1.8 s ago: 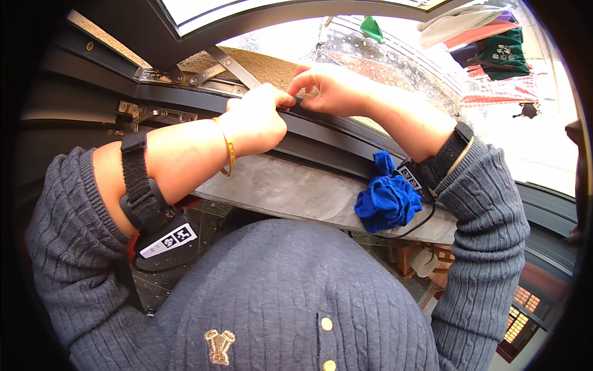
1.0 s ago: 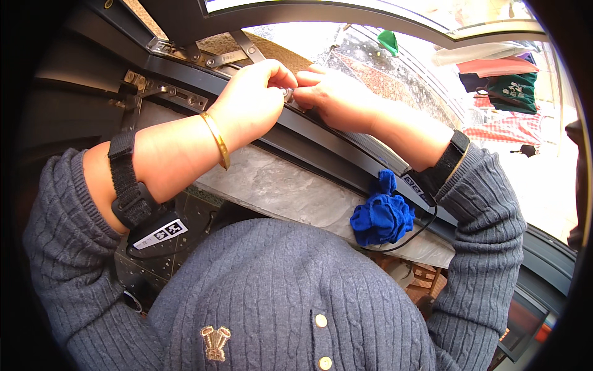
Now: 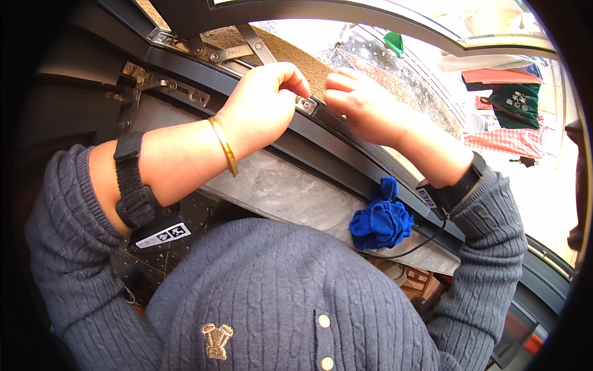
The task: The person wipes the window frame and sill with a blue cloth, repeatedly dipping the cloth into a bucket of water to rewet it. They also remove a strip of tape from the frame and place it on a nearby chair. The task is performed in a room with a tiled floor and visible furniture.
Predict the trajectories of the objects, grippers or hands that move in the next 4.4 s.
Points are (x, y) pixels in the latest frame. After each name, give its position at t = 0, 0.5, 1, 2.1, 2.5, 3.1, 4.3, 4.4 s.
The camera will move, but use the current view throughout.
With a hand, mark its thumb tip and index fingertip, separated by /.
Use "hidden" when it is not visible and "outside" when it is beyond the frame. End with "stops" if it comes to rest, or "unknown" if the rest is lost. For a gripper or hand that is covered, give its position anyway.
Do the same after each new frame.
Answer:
long gray sealing strip: (389, 160) (387, 160) (435, 194) (497, 233) hidden hidden (338, 369) (343, 364)
left hand: (284, 97)/(301, 96) (290, 88)/(299, 77) (323, 78)/(334, 63) (376, 118)/(393, 104) (383, 123)/(398, 112) (377, 158)/(392, 149) (350, 310)/(355, 308) (361, 305)/(363, 303)
right hand: (340, 115)/(328, 108) (327, 115)/(317, 110) (393, 150)/(401, 149) (529, 264)/(535, 257) unknown

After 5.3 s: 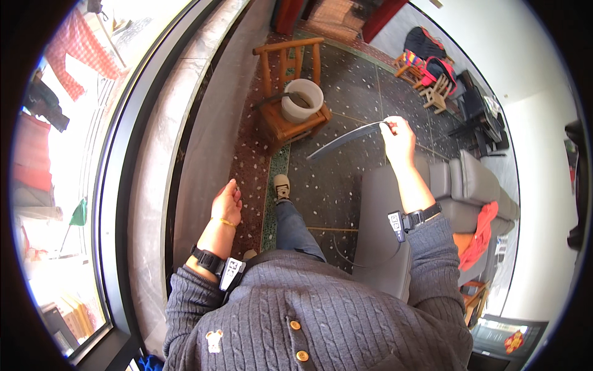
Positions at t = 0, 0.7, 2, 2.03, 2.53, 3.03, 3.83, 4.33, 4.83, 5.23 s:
long gray sealing strip: (345, 139) (298, 88) hidden hidden hidden hidden hidden hidden hidden hidden
left hand: (232, 179)/(234, 181) (216, 152)/(215, 151) outside outside outside outside outside outside outside outside
right hand: (381, 125)/(385, 122) (309, 77)/(307, 71) (236, 369)/(230, 367) outside (254, 366)/(249, 364) outside outside outside outside outside

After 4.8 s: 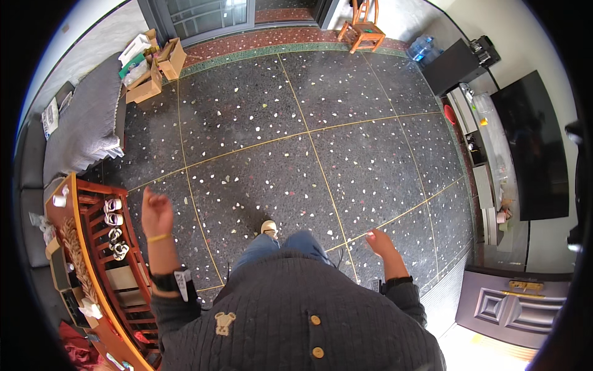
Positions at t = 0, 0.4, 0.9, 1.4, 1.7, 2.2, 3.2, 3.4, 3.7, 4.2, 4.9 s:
left hand: (143, 189)/(146, 186) (199, 58)/(204, 59) (179, 39)/(185, 38) outside outside outside outside outside outside outside outside
right hand: (368, 237)/(370, 233) (384, 196)/(387, 198) (340, 37)/(340, 38) (367, 48)/(370, 52) outside/(335, 1) outside outside outside outside outside outside

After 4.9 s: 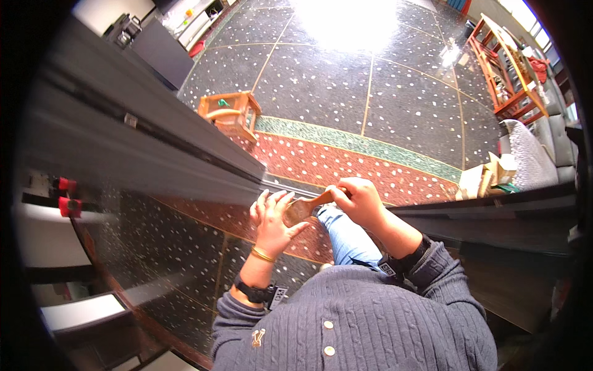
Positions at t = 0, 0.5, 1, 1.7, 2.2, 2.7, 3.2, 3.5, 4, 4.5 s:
wooden-handled paintbrush: (312, 203) (294, 61) (411, 41) outside outside outside outside outside outside outside
left hand: (306, 221)/(290, 197) (278, 73)/(267, 58) (263, 4)/(260, 1) outside outside outside outside outside outside outside
right hand: (332, 192)/(339, 195) (291, 61)/(286, 60) (414, 39)/(415, 40) outside outside outside outside outside outside outside

